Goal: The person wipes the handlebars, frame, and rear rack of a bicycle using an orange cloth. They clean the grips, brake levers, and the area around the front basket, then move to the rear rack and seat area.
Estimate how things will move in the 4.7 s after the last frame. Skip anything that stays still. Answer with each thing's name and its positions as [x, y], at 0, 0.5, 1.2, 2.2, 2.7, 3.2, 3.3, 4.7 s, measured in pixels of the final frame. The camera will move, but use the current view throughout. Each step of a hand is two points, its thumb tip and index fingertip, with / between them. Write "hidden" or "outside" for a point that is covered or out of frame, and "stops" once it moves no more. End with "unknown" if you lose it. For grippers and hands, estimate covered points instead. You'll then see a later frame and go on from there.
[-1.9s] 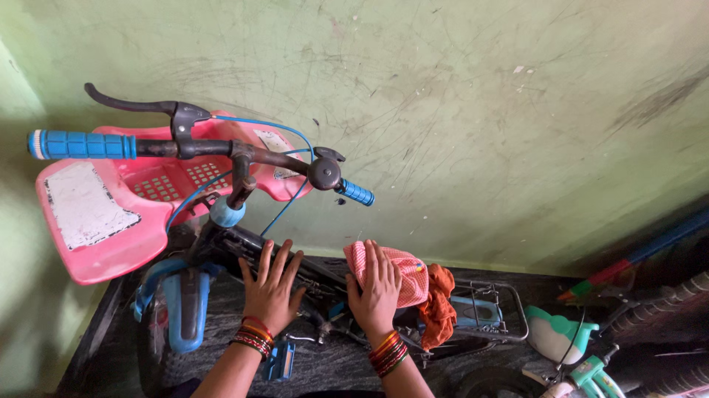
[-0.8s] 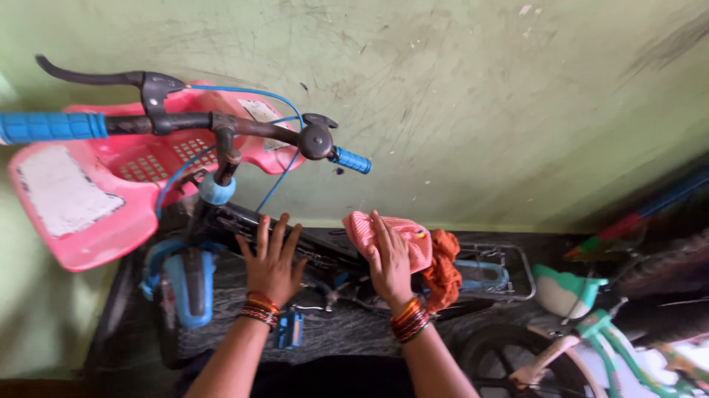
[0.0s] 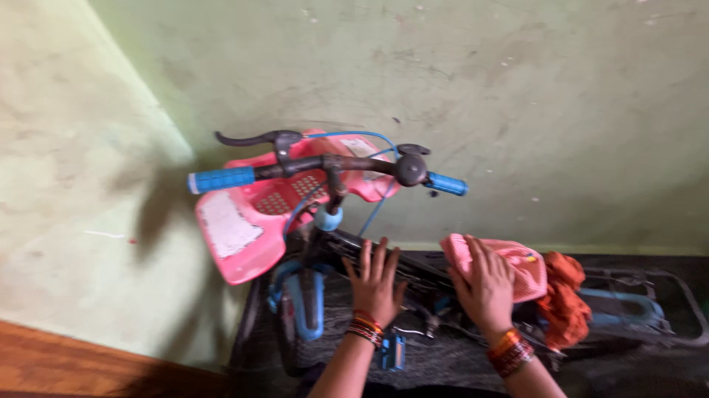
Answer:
orange cloth: [564, 301] [564, 301] [564, 301] [586, 289] [466, 337] [438, 308] [434, 303] [195, 237]
black and blue bicycle with pink basket: [328, 218] [328, 218] [328, 218] [328, 218] [328, 218] [328, 218] [328, 218] [272, 277]
left hand: [404, 282]/[394, 248] [402, 283]/[393, 249] [399, 281]/[390, 249] [464, 299]/[450, 259] [451, 296]/[446, 271] [284, 204]/[252, 181] [280, 194]/[246, 170] [143, 304]/[171, 273]
right hand: [451, 270]/[470, 237] [451, 267]/[469, 235] [437, 272]/[463, 236] [624, 274]/[607, 263] [474, 309]/[469, 267] [451, 281]/[437, 264] [454, 271]/[435, 261] [259, 241]/[264, 225]

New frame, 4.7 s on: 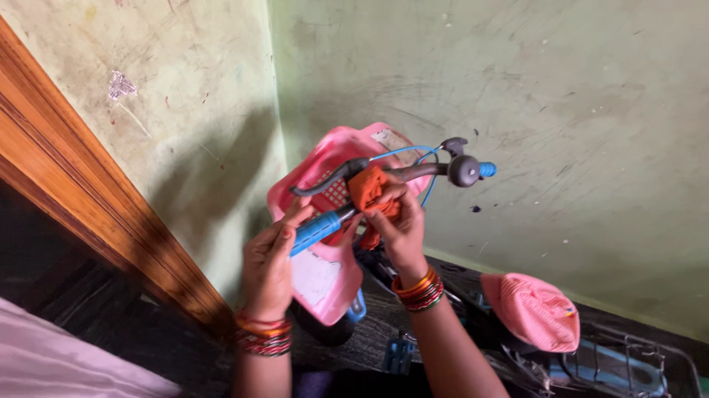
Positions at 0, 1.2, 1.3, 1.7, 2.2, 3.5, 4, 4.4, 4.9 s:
orange cloth: [371, 193] [341, 209] [319, 219] [335, 176] [342, 168] [371, 198] [366, 198] [352, 205] [330, 218]
black and blue bicycle with pink basket: [382, 245] [400, 203] [398, 208] [414, 215] [413, 219] [403, 195] [396, 190] [396, 201] [392, 215]
left hand: [294, 229]/[311, 211] [289, 227]/[284, 179] [290, 229]/[286, 180] [290, 240]/[286, 215] [288, 240]/[287, 233] [300, 229]/[302, 215] [295, 231]/[286, 201] [296, 229]/[301, 188] [250, 220]/[325, 207]
right hand: [370, 211]/[382, 200] [349, 229]/[351, 208] [333, 230]/[332, 205] [345, 191]/[337, 164] [352, 181]/[348, 157] [371, 215]/[369, 189] [367, 216]/[366, 191] [353, 226]/[351, 201] [329, 247]/[331, 222]

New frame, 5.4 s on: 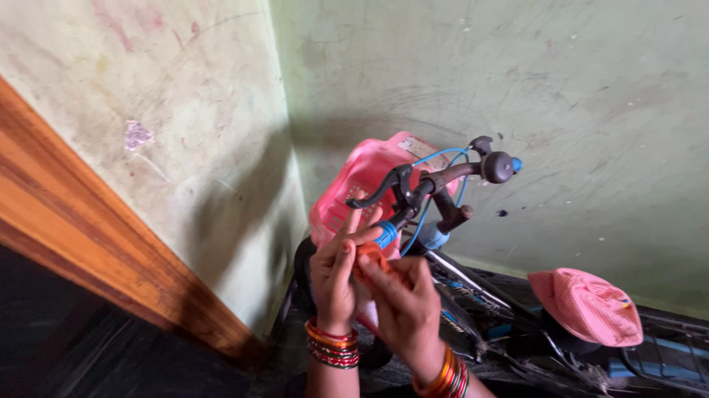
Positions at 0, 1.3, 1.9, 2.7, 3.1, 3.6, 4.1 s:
orange cloth: [372, 260] [429, 188] [437, 172] [480, 190] [430, 203] [453, 190] [495, 146]
black and blue bicycle with pink basket: [438, 232] [424, 218] [441, 243] [458, 248] [442, 245] stops
left hand: [341, 245]/[376, 224] [365, 259]/[347, 222] [404, 253]/[389, 191] [419, 252]/[401, 195] [405, 250]/[389, 196] stops
right hand: [375, 282]/[367, 260] [436, 202]/[425, 188] [440, 194]/[430, 168] [478, 195]/[469, 185] [445, 218]/[432, 199] [461, 199]/[455, 187] [502, 152]/[493, 147]

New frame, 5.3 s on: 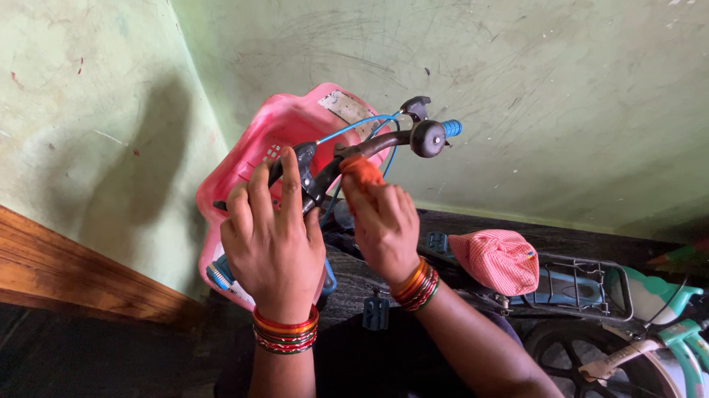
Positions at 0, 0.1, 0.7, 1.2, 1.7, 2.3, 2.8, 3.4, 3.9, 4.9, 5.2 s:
orange cloth: [361, 174] [354, 188] [369, 189] [372, 197] [385, 200] [383, 195] [382, 201] [388, 162] [385, 167] [347, 142] [379, 146]
black and blue bicycle with pink basket: [341, 210] [336, 212] [356, 207] [343, 174] [360, 171] [360, 165] [364, 166] [366, 183] [368, 192] [328, 170] [376, 191]
left hand: [314, 212]/[286, 149] [314, 212]/[284, 149] [336, 222]/[323, 199] [365, 210]/[340, 185] [371, 202]/[361, 174] [369, 198]/[360, 165] [373, 199]/[354, 165] [374, 206]/[349, 168] [379, 207]/[348, 171] [374, 205]/[362, 181] [381, 204]/[360, 172]
right hand: [358, 203]/[348, 175] [355, 218]/[341, 196] [379, 197]/[371, 178] [391, 208]/[375, 194] [392, 212]/[380, 205] [393, 212]/[384, 204] [388, 216]/[375, 202] [396, 185]/[383, 156] [402, 192]/[380, 166] [353, 152]/[344, 140] [375, 169]/[378, 127]

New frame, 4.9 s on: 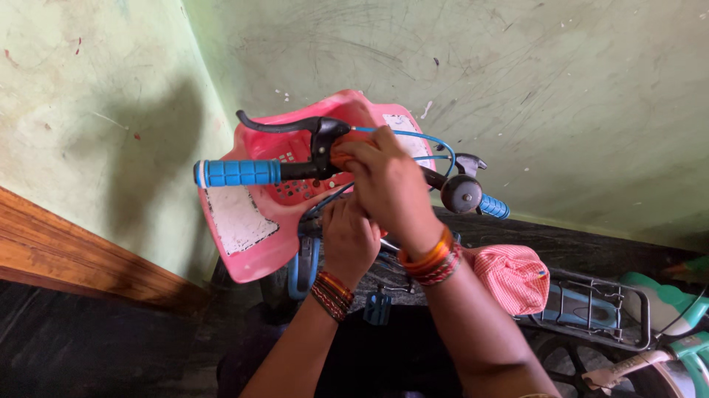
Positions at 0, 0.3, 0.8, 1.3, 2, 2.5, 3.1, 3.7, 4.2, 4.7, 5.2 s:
orange cloth: [345, 151] [380, 156] [361, 144] [496, 197] [495, 194] [450, 188] [441, 190] [440, 218] [366, 199] [350, 230] [331, 230]
black and blue bicycle with pink basket: [327, 177] [376, 201] [377, 198] [381, 205] [362, 208] [354, 247] [354, 265] [350, 262] [336, 263] [333, 266] [321, 262]
left hand: [374, 214]/[361, 190] [381, 214]/[360, 181] [385, 211]/[358, 176] [396, 215]/[372, 183] [385, 120]/[355, 113] [334, 185]/[298, 194] [332, 250]/[288, 227] [332, 256]/[295, 245] [330, 258]/[289, 220] [328, 257]/[292, 223] [300, 235]/[281, 198]
right hand: [351, 161]/[341, 149] [375, 179]/[379, 135] [365, 165]/[349, 139] [489, 194]/[505, 178] [456, 186]/[508, 175] [407, 197]/[457, 174] [401, 208]/[446, 168] [351, 204]/[341, 179] [352, 206]/[338, 183] [356, 254]/[332, 226] [337, 249]/[314, 235]

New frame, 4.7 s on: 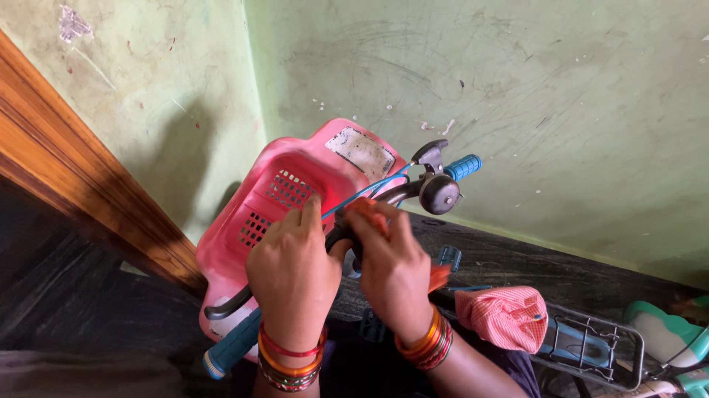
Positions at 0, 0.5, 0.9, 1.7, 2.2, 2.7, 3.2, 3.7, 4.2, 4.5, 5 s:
orange cloth: [369, 217] [352, 215] [354, 212] [442, 253] [453, 221] [407, 193] [447, 208] [457, 215] [465, 225] [496, 219] [464, 256]
black and blue bicycle with pink basket: [350, 249] [341, 243] [351, 253] [365, 259] [396, 274] [391, 256] [396, 273] [395, 268] stops
left hand: [346, 240]/[316, 205] [323, 217]/[310, 181] [322, 210]/[313, 196] [328, 218]/[327, 199] [393, 210]/[388, 178] [384, 208]/[388, 179] [396, 211]/[384, 176] [396, 207]/[382, 180] [400, 207]/[385, 180] [402, 209]/[386, 182] [404, 214]/[391, 188]
right hand: [372, 239]/[353, 211] [356, 234]/[336, 218] [363, 237]/[341, 210] [447, 167]/[444, 152] [442, 180]/[441, 170] [401, 218]/[400, 202] [447, 218]/[455, 202] [466, 206]/[470, 193] [488, 211]/[477, 199] [528, 206]/[520, 193] [480, 222]/[473, 227]

